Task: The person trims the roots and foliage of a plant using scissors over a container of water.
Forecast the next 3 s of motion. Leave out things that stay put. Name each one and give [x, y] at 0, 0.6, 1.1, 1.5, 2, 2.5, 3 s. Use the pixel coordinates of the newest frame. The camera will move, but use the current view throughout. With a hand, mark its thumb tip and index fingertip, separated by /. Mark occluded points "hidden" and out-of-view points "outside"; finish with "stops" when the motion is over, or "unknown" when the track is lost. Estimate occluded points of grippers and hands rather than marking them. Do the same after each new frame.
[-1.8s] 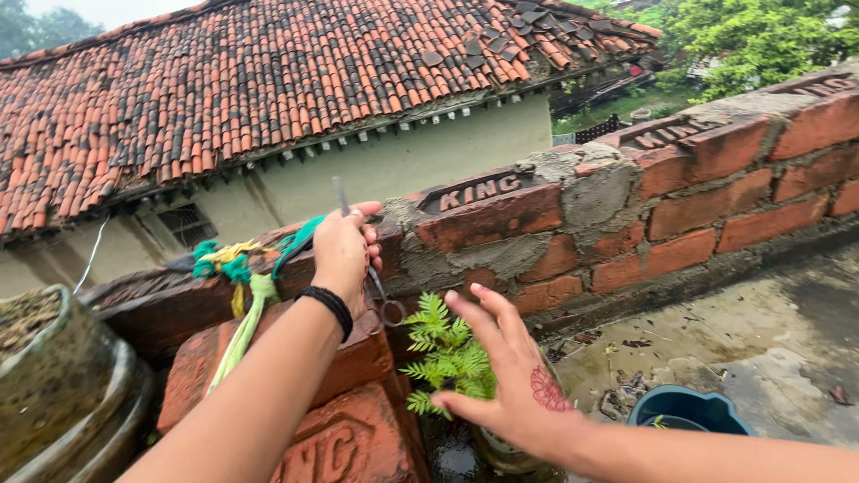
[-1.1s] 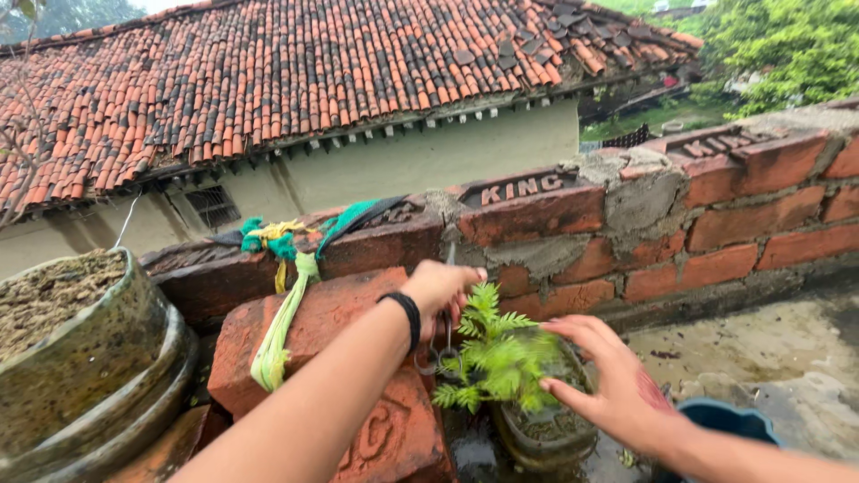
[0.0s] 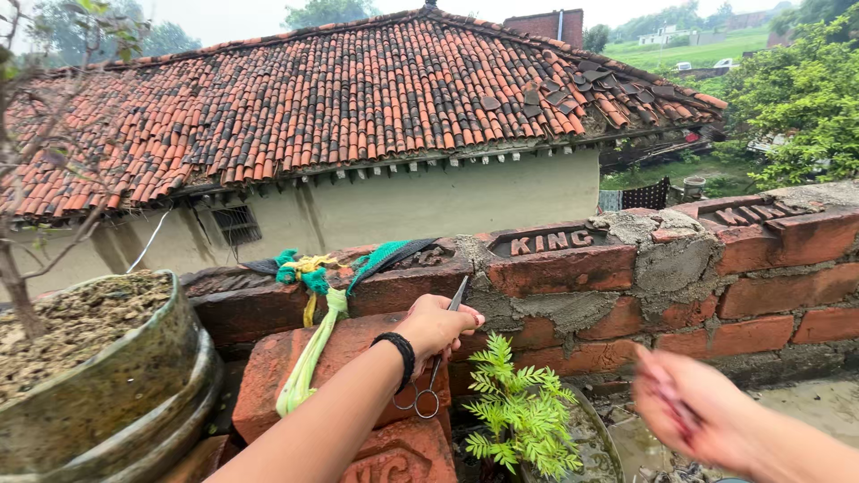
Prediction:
metal scissors: [440, 346] [479, 365] [478, 367] [481, 358] [501, 327] [502, 333] [524, 440]
left hand: [478, 320]/[477, 325] [502, 352]/[498, 368] [495, 365]/[493, 382] [505, 349]/[493, 356] [500, 272]/[524, 282] [476, 278]/[505, 275] [471, 313]/[466, 334]
right hand: [640, 348]/[653, 379] [532, 314]/[524, 310] [518, 377]/[527, 380] [608, 318]/[611, 315] [582, 361]/[575, 347] [537, 391]/[530, 370] [536, 481]/outside

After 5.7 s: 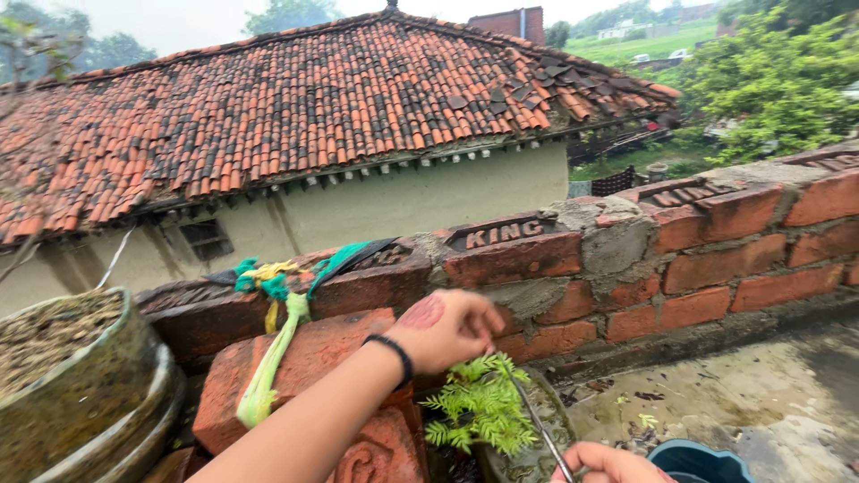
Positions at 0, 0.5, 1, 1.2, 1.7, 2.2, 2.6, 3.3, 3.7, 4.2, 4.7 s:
metal scissors: [537, 423] [542, 394] [555, 407] [550, 421] [564, 407] [576, 419] [594, 425] [592, 429] [592, 430] [593, 431] [591, 424]
left hand: [490, 349]/[496, 327] [458, 393]/[488, 386] [461, 441]/[528, 372] [465, 399]/[499, 360] [526, 350]/[506, 338] [476, 366]/[471, 370] [449, 395]/[460, 370] [459, 360]/[458, 368] [468, 370]/[464, 370] [478, 362]/[471, 370] [480, 367]/[475, 370]
right hand: [565, 478]/[557, 477] [556, 453]/[557, 451] [590, 473]/[589, 472] [591, 476]/[588, 474] [593, 473]/[596, 469] [602, 476]/[598, 473] [608, 477]/[609, 475] [608, 481]/[609, 481] [608, 482]/[609, 482] [603, 476]/[605, 480] [602, 468]/[604, 470]

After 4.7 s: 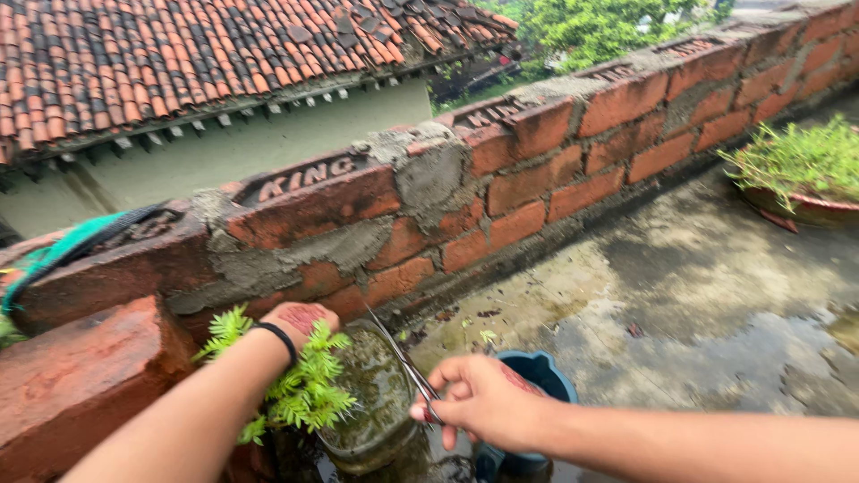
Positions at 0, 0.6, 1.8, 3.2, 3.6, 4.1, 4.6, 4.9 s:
metal scissors: [409, 369] [437, 303] [414, 401] [375, 389] [361, 398] [360, 398] [380, 392] [401, 365]
left hand: [323, 330]/[319, 333] [417, 272]/[416, 270] [342, 358]/[339, 322] [297, 396]/[330, 331] [297, 404]/[329, 334] stops
right hand: [418, 413]/[425, 412] [438, 358]/[441, 356] [426, 430]/[439, 425] [413, 368]/[409, 351] [390, 360]/[396, 362] [381, 358]/[389, 358] [415, 329]/[432, 329] [482, 293]/[481, 283]

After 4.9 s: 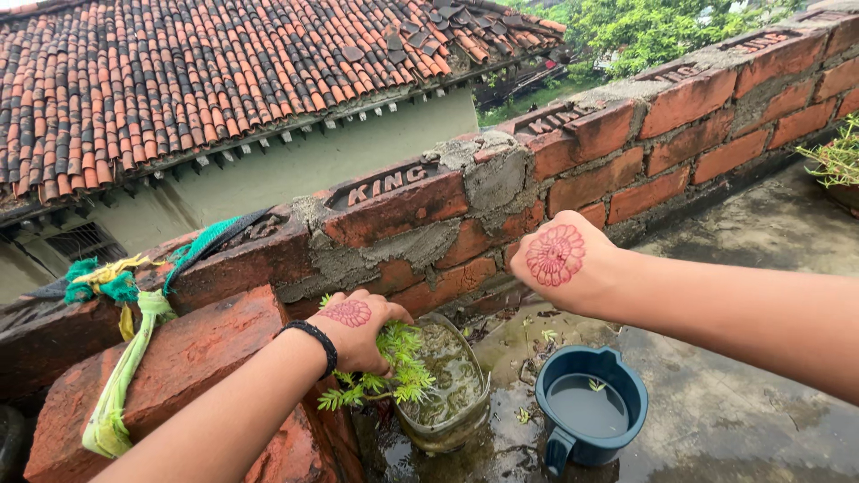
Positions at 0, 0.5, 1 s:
metal scissors: [472, 353] [499, 318] [473, 373]
right hand: [546, 287]/[545, 278] [533, 306]/[529, 289] [534, 349]/[522, 325]

